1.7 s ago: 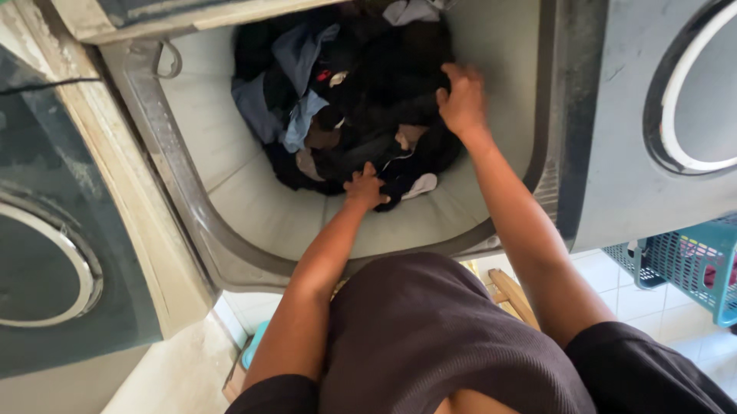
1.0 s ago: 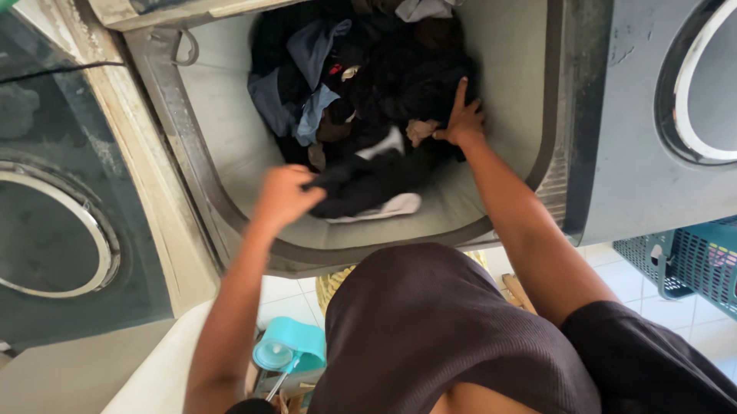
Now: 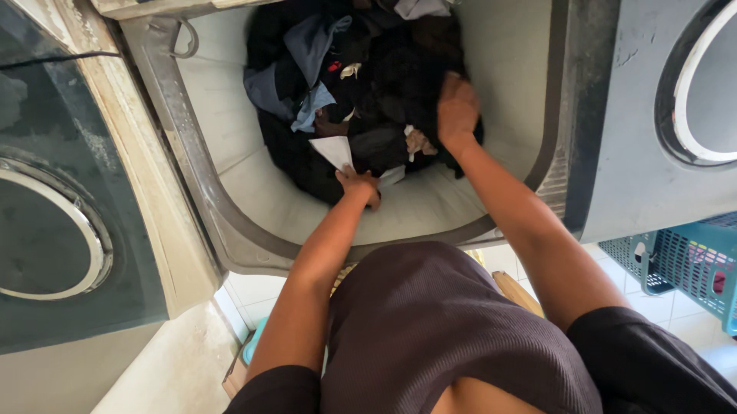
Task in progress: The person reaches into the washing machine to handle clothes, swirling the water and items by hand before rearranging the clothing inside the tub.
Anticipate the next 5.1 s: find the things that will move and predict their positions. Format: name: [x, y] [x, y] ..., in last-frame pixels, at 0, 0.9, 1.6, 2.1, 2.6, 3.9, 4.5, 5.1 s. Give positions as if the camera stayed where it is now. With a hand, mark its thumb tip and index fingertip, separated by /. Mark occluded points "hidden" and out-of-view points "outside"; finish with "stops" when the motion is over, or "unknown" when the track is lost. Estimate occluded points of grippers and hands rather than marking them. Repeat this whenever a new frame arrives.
black garment with white patch: [328, 170] [336, 183] [334, 187] [330, 180] [320, 182] [321, 197] [338, 218] [338, 218]
black garment: [417, 92] [443, 116] [439, 104] [441, 93] [414, 111] [410, 119] [420, 134] [418, 140]
left hand: [372, 211]/[375, 180] [387, 195]/[385, 162] [384, 189]/[374, 175] [384, 199]/[360, 190] [377, 202]/[369, 179] [354, 194]/[346, 169] [363, 145]/[353, 113] [360, 182]/[343, 134]
right hand: [441, 110]/[442, 96] [443, 99]/[442, 92] [435, 116]/[453, 80] [436, 122]/[445, 115] [425, 148]/[432, 144] [388, 209]/[378, 188] [432, 175]/[439, 165] [404, 180]/[398, 165]

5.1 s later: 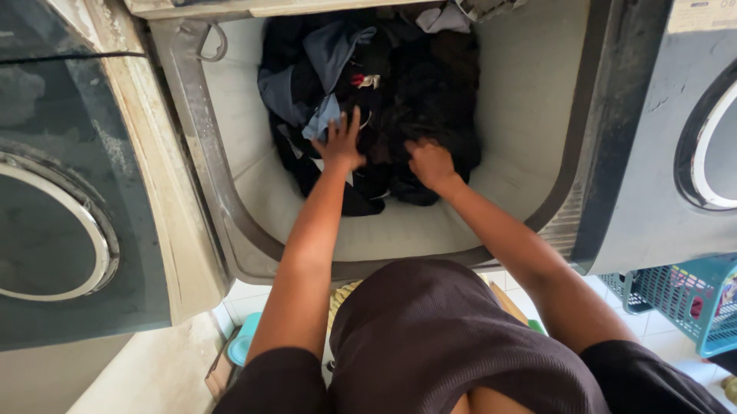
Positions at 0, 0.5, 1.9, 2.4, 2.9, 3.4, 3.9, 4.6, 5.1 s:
black garment with white patch: [351, 193] [322, 189] [324, 181] [324, 181] [325, 182] [325, 181] [320, 182] [344, 193] [326, 192]
black garment: [432, 127] [429, 145] [433, 144] [433, 144] [427, 146] [422, 145] [414, 140] [423, 149] [404, 151]
left hand: [366, 162]/[356, 111] [358, 208]/[358, 178] [373, 225]/[373, 202] [371, 223]/[365, 202] [371, 215]/[375, 184] [376, 208]/[375, 171] [374, 219]/[384, 188] [390, 175]/[372, 172] [354, 198]/[352, 175]
right hand: [412, 164]/[408, 149] [435, 126]/[438, 95] [411, 190]/[409, 171] [370, 214]/[372, 210] [421, 144]/[429, 124] [415, 153]/[430, 148] [391, 162]/[392, 144] [427, 160]/[445, 147] [352, 197]/[348, 185]

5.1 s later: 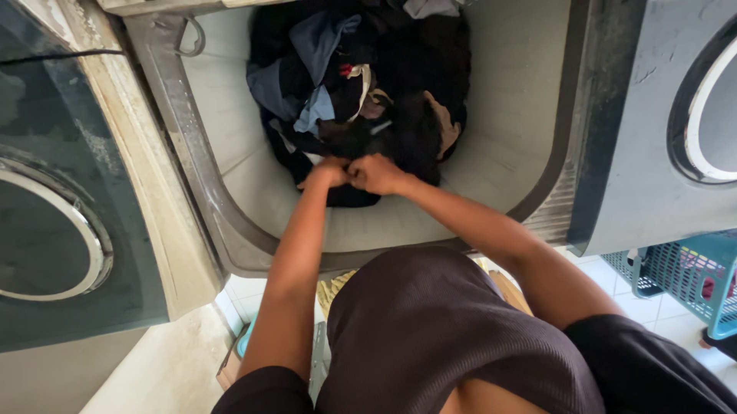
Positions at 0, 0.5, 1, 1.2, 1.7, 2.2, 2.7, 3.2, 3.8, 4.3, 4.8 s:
black garment: [403, 132] [401, 140] [402, 151] [403, 157] [409, 134] [410, 140] [429, 135] [476, 165] [476, 165] hidden hidden
left hand: [357, 184]/[354, 162] [386, 215]/[388, 205] [381, 189]/[383, 178] [371, 160]/[371, 144] [361, 144]/[354, 116] [352, 152]/[353, 136] [388, 182]/[376, 175] [419, 202]/[407, 208] [520, 266]/[513, 263] [524, 243]/[513, 238] [593, 221]/[583, 212]
right hand: [355, 182]/[351, 171] [428, 124]/[434, 112] [403, 108]/[423, 59] [402, 115]/[423, 81] [395, 177]/[391, 161] [379, 197]/[376, 173] [388, 185]/[396, 170] [456, 219]/[456, 193] [417, 319]/[417, 314] [425, 297]/[425, 294] [470, 299]/[457, 302]

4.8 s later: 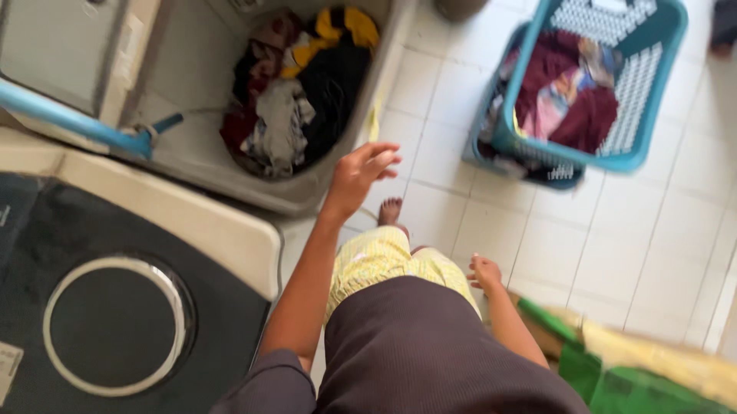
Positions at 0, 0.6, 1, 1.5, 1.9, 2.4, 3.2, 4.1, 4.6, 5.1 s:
dark navy garment: [332, 94] [332, 94] [332, 94] [332, 94] [332, 94] [334, 94] [338, 78] [339, 87] [304, 44] [315, 77]
left hand: [387, 153]/[395, 146] [337, 148]/[323, 134] [321, 135]/[305, 131] [301, 131]/[293, 125] [291, 133]/[286, 124] [291, 117]/[285, 113] [322, 82]/[317, 82] [354, 120]/[334, 104] [306, 88]/[281, 87] [328, 77]/[313, 68]
right hand: [472, 248]/[467, 257] [483, 96]/[483, 88] outside [357, 50]/[354, 40] [358, 51]/[352, 45] [343, 71]/[327, 70] [374, 100]/[374, 100] [362, 92]/[360, 93] outside [365, 130]/[359, 135]

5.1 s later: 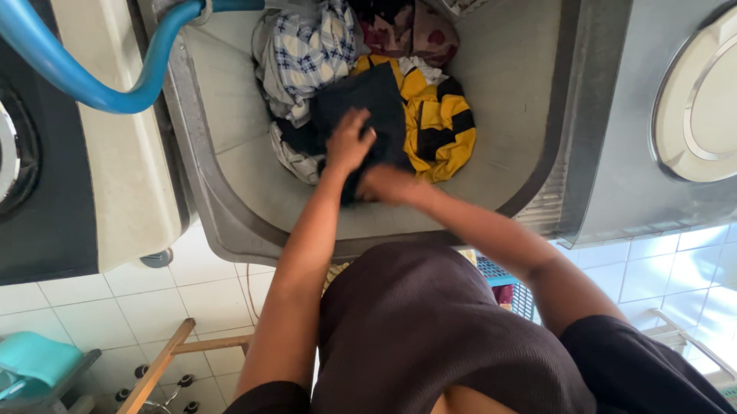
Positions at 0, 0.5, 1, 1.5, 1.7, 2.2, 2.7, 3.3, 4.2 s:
dark navy garment: [363, 121] [364, 127] [354, 133] [348, 131] [347, 128] [368, 131] [396, 113] [326, 130] [298, 122]
yellow and black garment: [435, 124] [437, 123] [432, 127] [440, 135] [433, 134] [427, 141] [427, 141] [427, 141] [392, 127]
left hand: [374, 131]/[365, 110] [371, 202]/[370, 170] [359, 221]/[352, 194] [325, 157]/[319, 154] [315, 151]/[311, 135] [411, 186]/[414, 182] [335, 109]/[332, 101] [291, 92]/[275, 75] [341, 157]/[340, 140]
right hand: [369, 198]/[361, 196] [443, 135]/[460, 114] [394, 192]/[404, 190] [392, 174]/[399, 174] [442, 130]/[452, 116] [393, 156]/[410, 107] [475, 69]/[487, 52] [313, 181]/[305, 168] [357, 176]/[351, 162]

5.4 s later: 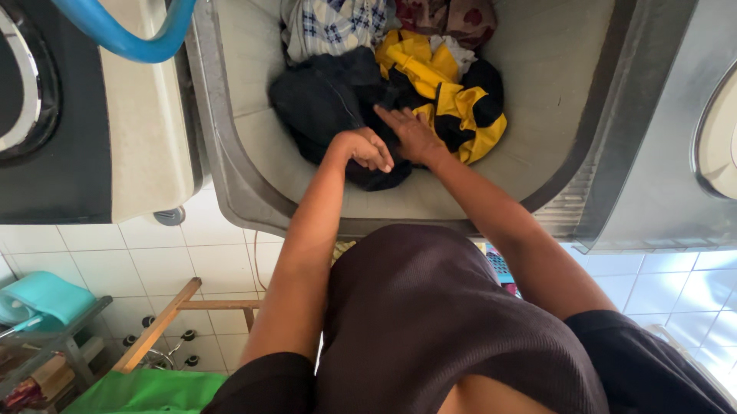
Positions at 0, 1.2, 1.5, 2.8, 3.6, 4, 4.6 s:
yellow and black garment: [449, 101] [449, 101] [439, 110] [445, 103] [430, 105] [437, 104] [439, 100]
left hand: [388, 169]/[390, 165] [365, 118]/[359, 94] [380, 143]/[379, 118] [401, 166]/[385, 153] [391, 138]/[381, 125] [392, 142]/[384, 127] [404, 144]/[403, 143]
right hand: [397, 149]/[381, 109] [361, 185]/[350, 175] [443, 115]/[453, 88] [449, 114]/[479, 70] [416, 147]/[415, 131] [494, 74]/[520, 52] [453, 120]/[495, 100]

